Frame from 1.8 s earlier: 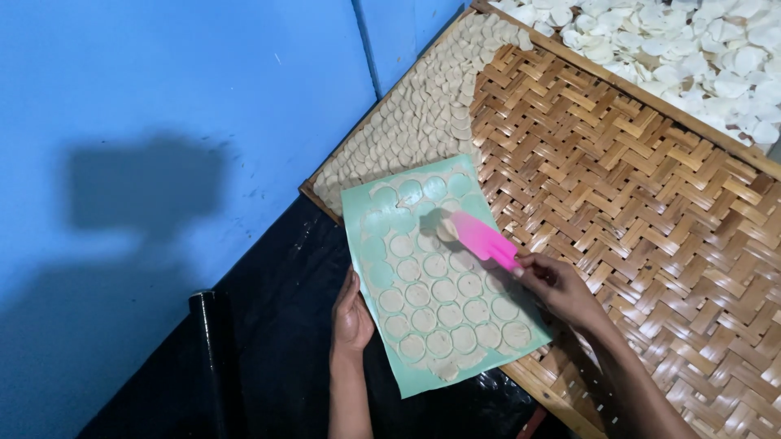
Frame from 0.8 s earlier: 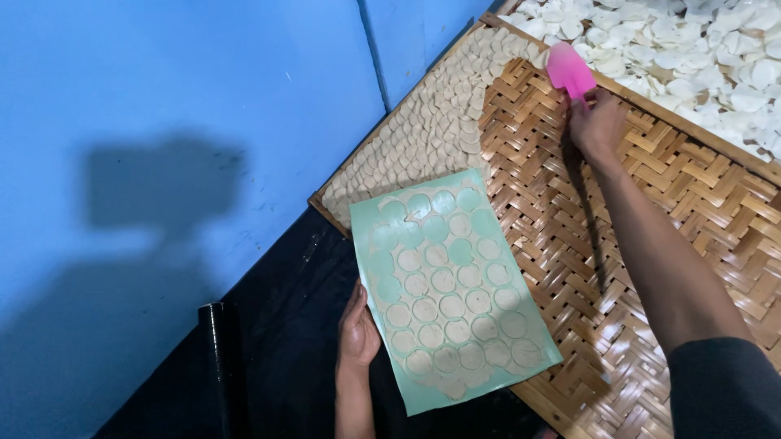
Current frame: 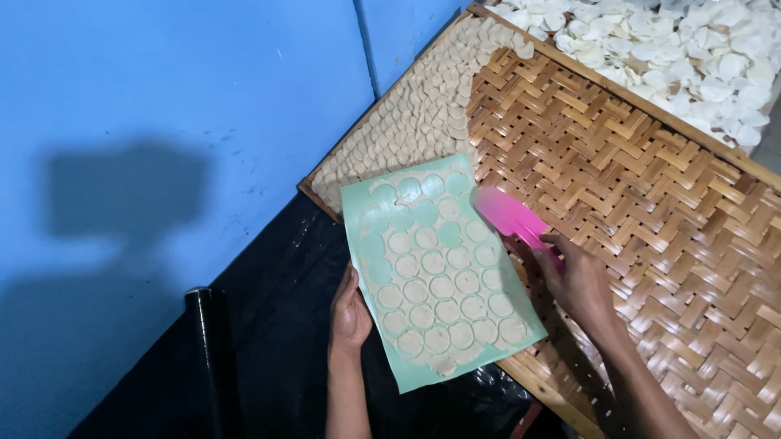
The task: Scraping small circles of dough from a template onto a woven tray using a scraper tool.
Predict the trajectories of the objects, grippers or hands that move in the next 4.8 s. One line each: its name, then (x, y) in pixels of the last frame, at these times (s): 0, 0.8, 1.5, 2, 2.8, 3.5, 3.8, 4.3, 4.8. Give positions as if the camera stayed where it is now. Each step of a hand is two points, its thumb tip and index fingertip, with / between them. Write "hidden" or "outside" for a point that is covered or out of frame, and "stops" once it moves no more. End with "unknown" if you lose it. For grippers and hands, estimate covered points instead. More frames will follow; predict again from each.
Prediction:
small dough circle: (477, 229) (479, 228) (510, 86) (499, 47) hidden hidden hidden hidden hidden
small dough circle: (449, 209) (449, 209) (449, 209) (449, 209) (449, 209) (449, 209) (449, 209) (452, 192) (510, 69)
right hand: (536, 255)/(541, 238) (544, 273)/(549, 260) (551, 141)/(554, 135) (533, 89)/(542, 85) (520, 187)/(519, 175) (514, 242)/(520, 231) (511, 241)/(513, 228) (516, 237)/(511, 233) (542, 118)/(549, 115)

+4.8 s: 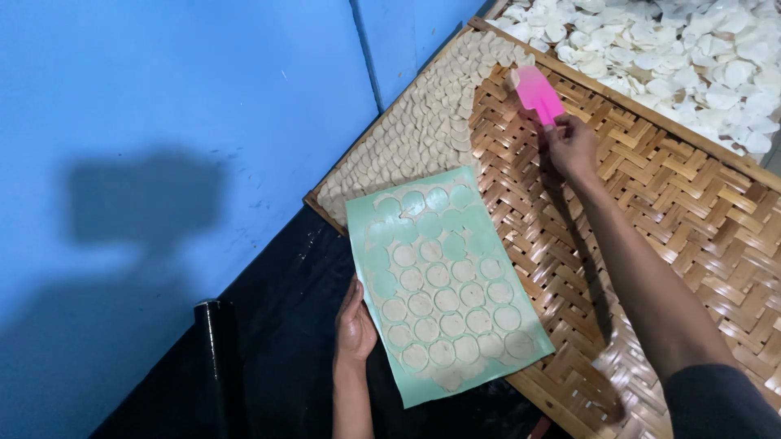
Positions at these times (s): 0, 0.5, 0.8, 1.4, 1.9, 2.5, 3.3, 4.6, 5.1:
small dough circle: (514, 78) (519, 58) hidden hidden hidden hidden hidden hidden hidden
small dough circle: (431, 250) (431, 250) (431, 250) (431, 250) (431, 250) (423, 247) (498, 87) hidden hidden
right hand: (548, 127)/(555, 123) (551, 101)/(561, 95) (566, 109)/(574, 94) (509, 280)/(508, 262) (501, 281)/(501, 264) (495, 285)/(490, 276) (533, 132)/(542, 128) (497, 248)/(497, 237) (475, 282)/(476, 265)

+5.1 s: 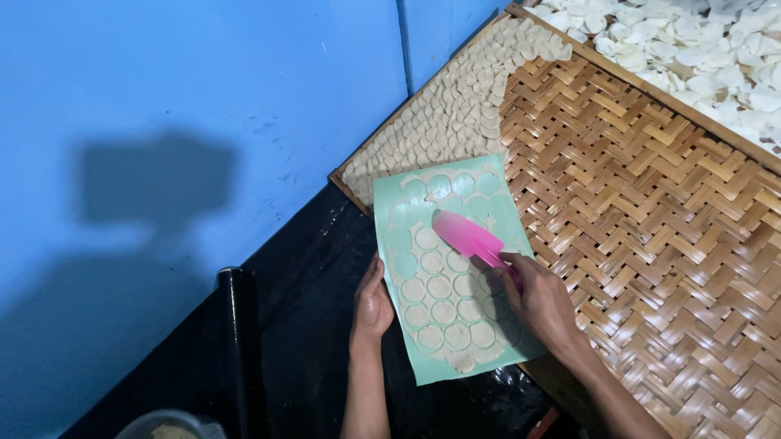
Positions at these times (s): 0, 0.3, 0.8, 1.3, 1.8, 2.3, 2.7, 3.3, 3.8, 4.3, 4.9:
small dough circle: (426, 238) (426, 238) (426, 238) (426, 238) (426, 238) (426, 238) (426, 236) (523, 109) (536, 43) hidden hidden
right hand: (501, 272)/(502, 255) (508, 279)/(508, 261) (508, 262)/(505, 248) (523, 278)/(517, 262) (523, 272)/(521, 253) (511, 272)/(511, 258) (496, 271)/(498, 258) (566, 167)/(571, 164) (570, 88)/(580, 85) (592, 94)/(598, 79) (518, 284)/(520, 269)

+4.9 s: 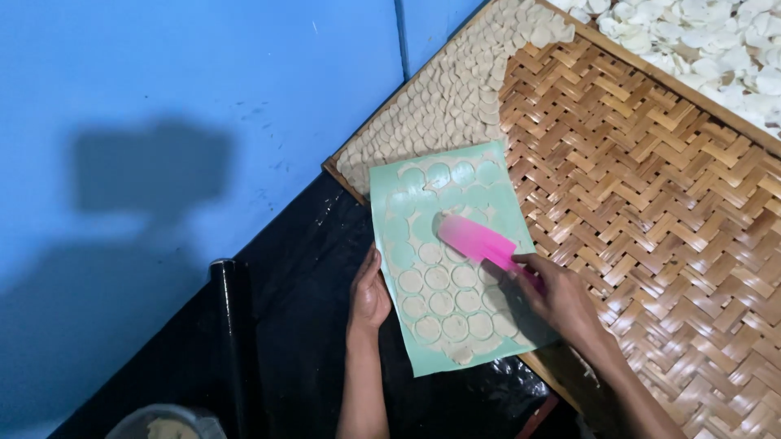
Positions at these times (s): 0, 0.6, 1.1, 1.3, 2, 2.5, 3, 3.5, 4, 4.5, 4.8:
small dough circle: (431, 252) (431, 252) (431, 252) (431, 252) (431, 252) (482, 164) (554, 41) (563, 40) hidden hidden hidden
right hand: (514, 275)/(517, 260) (519, 291)/(519, 278) (514, 284)/(513, 271) (517, 281)/(515, 271) (505, 286)/(504, 277) (540, 224)/(540, 222) (584, 94)/(595, 90) (595, 85)/(609, 78) (593, 122)/(603, 109) (505, 300)/(499, 282) (500, 309)/(493, 290)

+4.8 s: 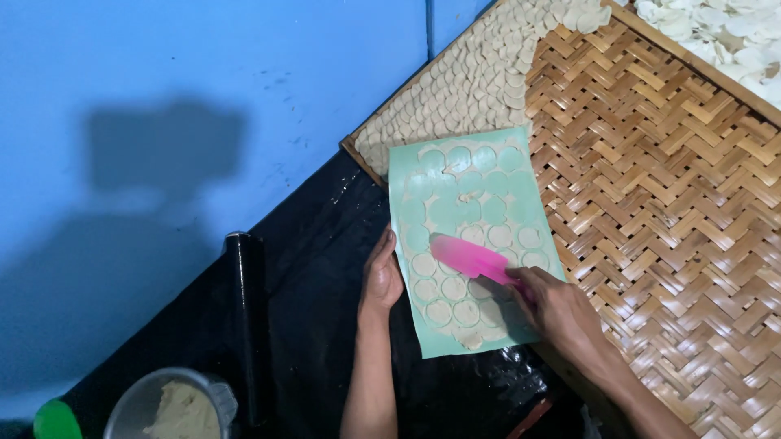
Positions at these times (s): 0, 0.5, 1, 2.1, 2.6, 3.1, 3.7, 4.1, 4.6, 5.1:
small dough circle: (425, 265) (425, 265) (422, 265) (565, 16) hidden hidden hidden hidden hidden hidden
small dough circle: (528, 238) (528, 238) (528, 238) (528, 238) (528, 238) (528, 238) (528, 238) (528, 238) (528, 238) (583, 123)
left hand: (390, 233)/(403, 215) (391, 232)/(402, 215) (391, 234)/(402, 217) (393, 235)/(404, 219) (393, 238)/(404, 219) (398, 240)/(406, 219) (384, 232)/(405, 223) (380, 247)/(396, 229) stops
right hand: (516, 293)/(510, 274) (516, 290)/(507, 276) (503, 289)/(497, 281) (598, 70)/(607, 66) (608, 79)/(614, 58) (573, 215)/(580, 198) (569, 256)/(581, 239) (583, 254)/(592, 236) (578, 243)/(584, 233) (584, 208)/(582, 202)

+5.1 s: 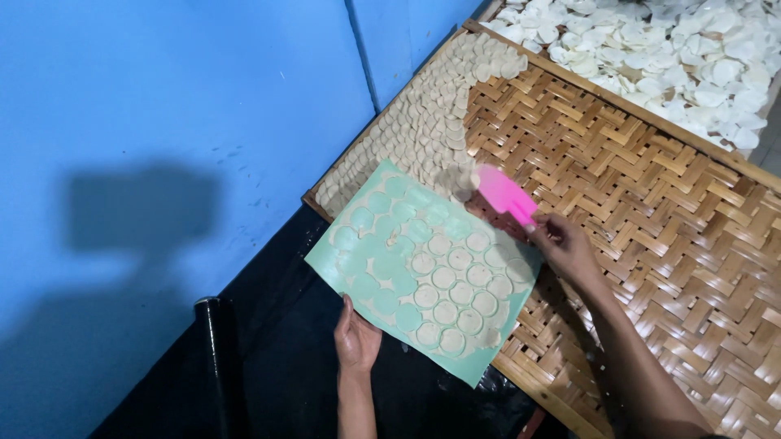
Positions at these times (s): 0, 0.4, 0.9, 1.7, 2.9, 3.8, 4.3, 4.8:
small dough circle: (477, 177) (499, 80) (498, 70) hidden hidden hidden hidden hidden
small dough circle: (478, 241) (478, 241) (478, 241) (478, 241) (481, 232) (500, 73) hidden hidden
right hand: (528, 233)/(527, 227) (533, 125)/(543, 121) (529, 109)/(538, 103) (552, 272)/(560, 258) (547, 282)/(549, 270) (530, 116)/(539, 113) (540, 110)/(548, 104) (516, 254)/(511, 243)

